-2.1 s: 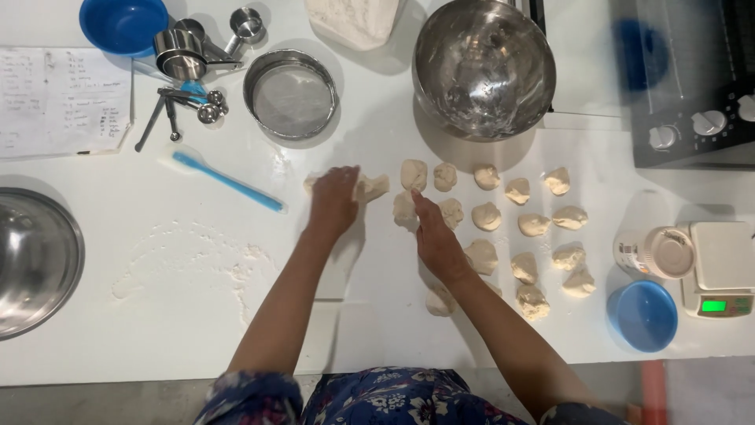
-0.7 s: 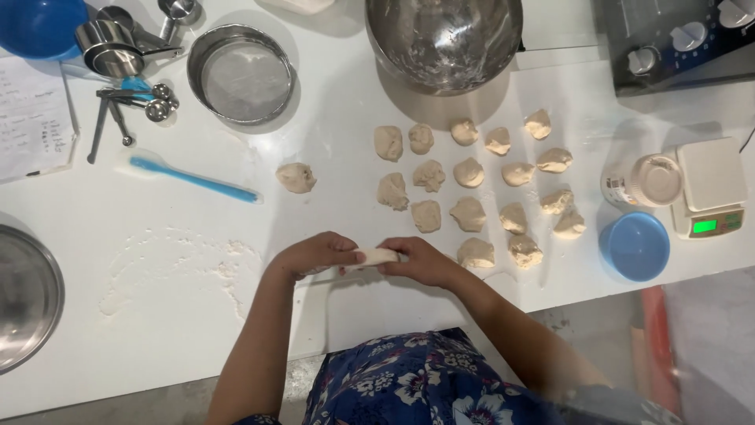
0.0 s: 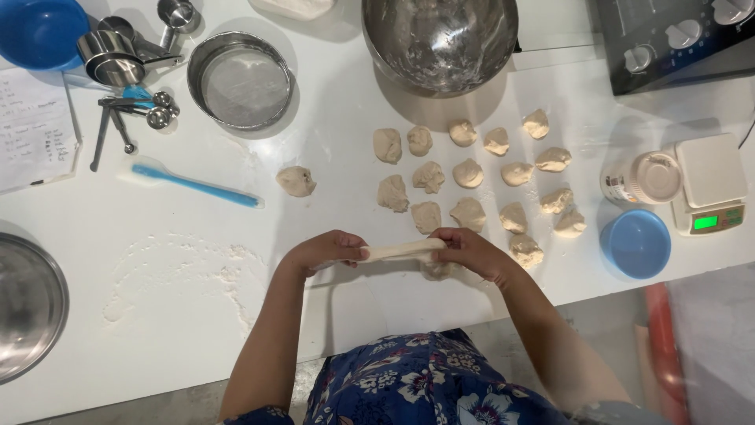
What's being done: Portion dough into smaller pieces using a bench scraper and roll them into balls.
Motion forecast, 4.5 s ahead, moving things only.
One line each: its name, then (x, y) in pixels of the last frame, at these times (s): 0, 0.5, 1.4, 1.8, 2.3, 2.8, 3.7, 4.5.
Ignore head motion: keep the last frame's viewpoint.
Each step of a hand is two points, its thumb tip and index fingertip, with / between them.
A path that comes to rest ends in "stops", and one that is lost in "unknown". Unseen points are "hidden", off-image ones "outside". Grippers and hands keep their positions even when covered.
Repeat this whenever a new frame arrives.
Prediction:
dough piece: (401, 249) (417, 246) (382, 233) (383, 234) (389, 229) stops
dough piece: (296, 181) (296, 181) (305, 183) (301, 185) (359, 236) (386, 267) (395, 260) (409, 264)
left hand: (370, 254)/(373, 260) (396, 260)/(391, 252) (317, 192)/(294, 149) (302, 187)/(296, 180) (357, 237)/(355, 227) (384, 273)/(384, 259) (348, 329)/(320, 300) (303, 217)/(308, 202)
right hand: (433, 257)/(424, 250) (407, 248)/(416, 242) (399, 246)/(386, 206) (406, 262)/(382, 226) (445, 220)/(438, 198) (406, 281)/(388, 269) (420, 305)/(393, 289) (346, 344)/(314, 310)

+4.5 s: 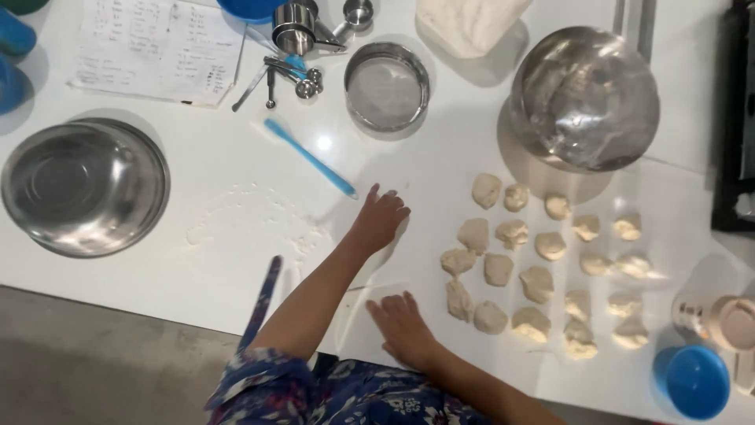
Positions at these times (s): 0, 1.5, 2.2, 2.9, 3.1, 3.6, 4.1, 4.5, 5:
translucent white bench scraper: (366, 321) (387, 234) (433, 242) (388, 310) (381, 314) (337, 299) stops
left hand: (388, 214)/(397, 204) (327, 240)/(322, 230) (406, 263)/(393, 236) (414, 217)/(410, 219) (460, 246)/(457, 237) (467, 265)/(457, 243) (439, 273)/(420, 244) (323, 277)/(296, 254) (442, 247)/(448, 218)
right hand: (383, 346)/(368, 301) (396, 233)/(398, 216) (439, 228)/(446, 222) (415, 294)/(419, 294) (422, 311)/(437, 300) (556, 352)/(545, 337) (578, 313)/(567, 305) (446, 369)/(432, 341) (359, 342)/(350, 307)

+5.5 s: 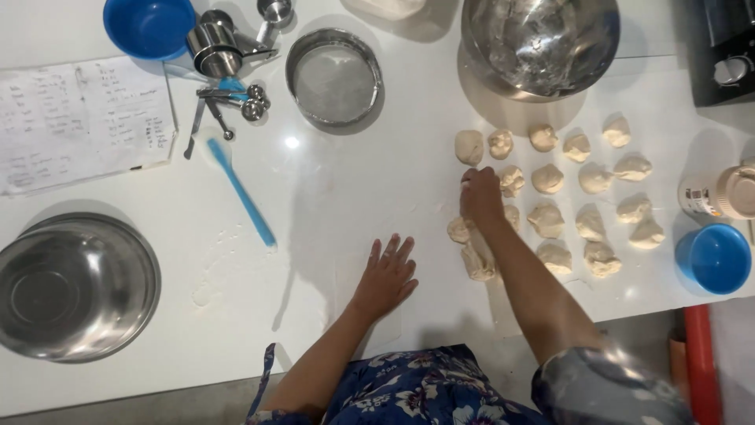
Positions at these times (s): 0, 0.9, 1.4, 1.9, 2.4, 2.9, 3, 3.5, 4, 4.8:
dough piece: (474, 189) (426, 207) (437, 208) (407, 206) (400, 208) (410, 207) (409, 212) (412, 211) (409, 210) (406, 213)
left hand: (414, 285)/(410, 264) (387, 245)/(382, 234) (427, 245)/(424, 211) (416, 231)/(415, 206) (399, 229)/(397, 200) (414, 236)/(414, 211) (412, 244)/(408, 213) (407, 228)/(403, 200) (401, 229)/(398, 209) (405, 237)/(404, 213)
right hand: (468, 190)/(467, 178) (447, 228)/(440, 196) (470, 213)/(464, 181) (418, 241)/(420, 213) (412, 229)/(407, 200) (411, 243)/(411, 217) (422, 232)/(419, 214) (434, 201)/(430, 197) (436, 204)/(438, 197) (412, 233)/(414, 218)

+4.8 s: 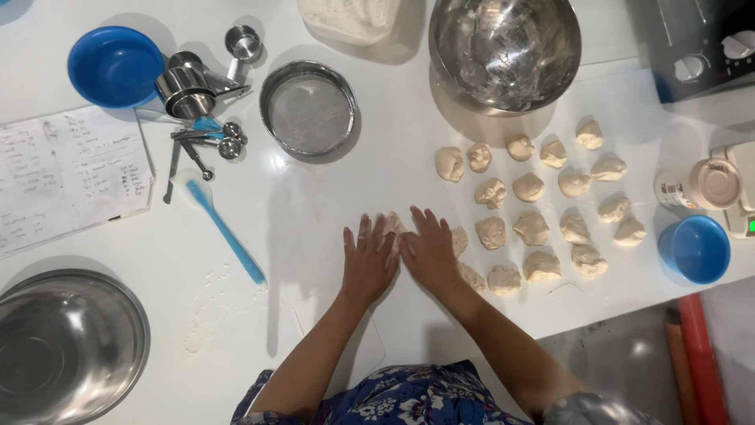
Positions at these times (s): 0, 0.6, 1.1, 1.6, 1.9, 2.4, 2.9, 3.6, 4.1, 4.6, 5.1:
dough piece: (393, 229) (388, 238) (393, 235) (395, 232) (394, 234) (395, 236) (395, 229) (393, 231) (401, 238) (394, 260) (396, 214)
left hand: (394, 253)/(390, 229) (389, 263)/(385, 251) (391, 257)/(390, 234) (392, 254)/(392, 233) (396, 259)/(390, 229) (387, 266)/(380, 236) (392, 257)/(386, 227) (381, 250)/(383, 234) (391, 254)/(395, 229) (364, 283)/(362, 270) (344, 266)/(338, 263)
right hand: (401, 249)/(401, 232) (393, 259)/(392, 234) (395, 258)/(393, 232) (396, 251)/(395, 224) (404, 224)/(407, 210) (393, 257)/(393, 239) (399, 230)/(398, 219) (416, 247)/(407, 234) (406, 244)/(413, 247) (384, 269)/(384, 260) (377, 223)/(384, 211)

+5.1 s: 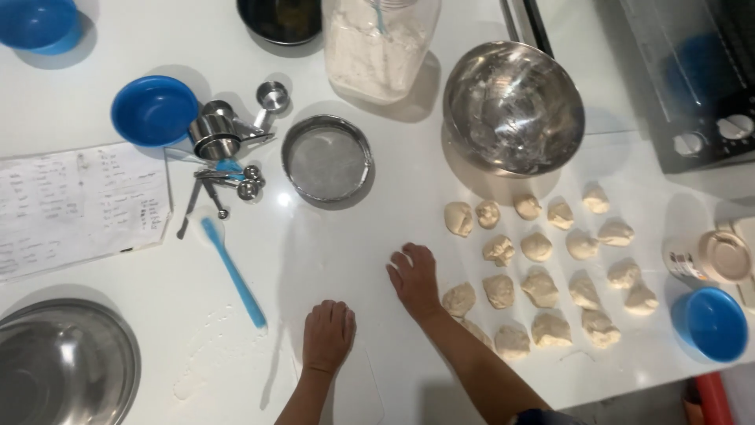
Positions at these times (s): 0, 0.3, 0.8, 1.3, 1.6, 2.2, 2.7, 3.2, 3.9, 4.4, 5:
dough piece: (405, 262) (394, 297) (401, 288) (402, 258) (391, 298) (389, 259) (391, 284) (394, 302) (380, 283) (380, 231) (363, 222)
dough piece: (459, 218) (459, 218) (459, 218) (459, 218) (459, 218) (459, 218) (459, 218) (459, 218) (459, 218) (459, 218) (441, 214)
left hand: (349, 311)/(344, 308) (349, 305)/(341, 301) (347, 304)/(339, 300) (347, 305)/(339, 299) (345, 303)/(339, 299) (344, 303)/(339, 296) (343, 302)/(337, 295) (334, 298)/(328, 291) (331, 294)/(323, 285) (337, 298)/(331, 288) (332, 293)/(327, 282)
right hand: (385, 270)/(393, 258) (380, 304)/(383, 295) (383, 296)/(387, 283) (387, 268)/(397, 257) (378, 302)/(377, 293) (370, 267)/(380, 260) (382, 281)/(382, 270) (379, 302)/(382, 296) (359, 284)/(365, 276) (367, 243)/(375, 224) (437, 217)/(442, 206)

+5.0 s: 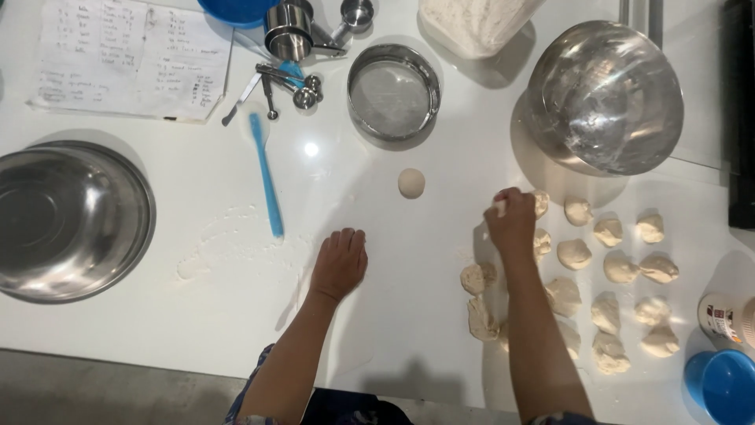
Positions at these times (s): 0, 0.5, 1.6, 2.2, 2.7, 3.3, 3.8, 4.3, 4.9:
dough piece: (500, 208) (379, 261) (380, 264) (419, 254) (369, 262) (360, 245) (354, 226) (361, 228) (367, 237)
left hand: (361, 250)/(359, 237) (321, 256)/(319, 242) (380, 289)/(377, 258) (384, 286)/(389, 252) (355, 255)/(350, 238) (341, 265)/(345, 235) (355, 244)/(358, 214) (347, 251)/(357, 230) (358, 230)/(367, 218)
right hand: (489, 211)/(498, 202) (406, 272)/(399, 232) (382, 291)/(382, 260) (424, 266)/(424, 243) (392, 247)/(389, 230) (367, 257)/(366, 240) (366, 245)/(366, 219) (366, 247)/(371, 236) (377, 235)/(375, 222)

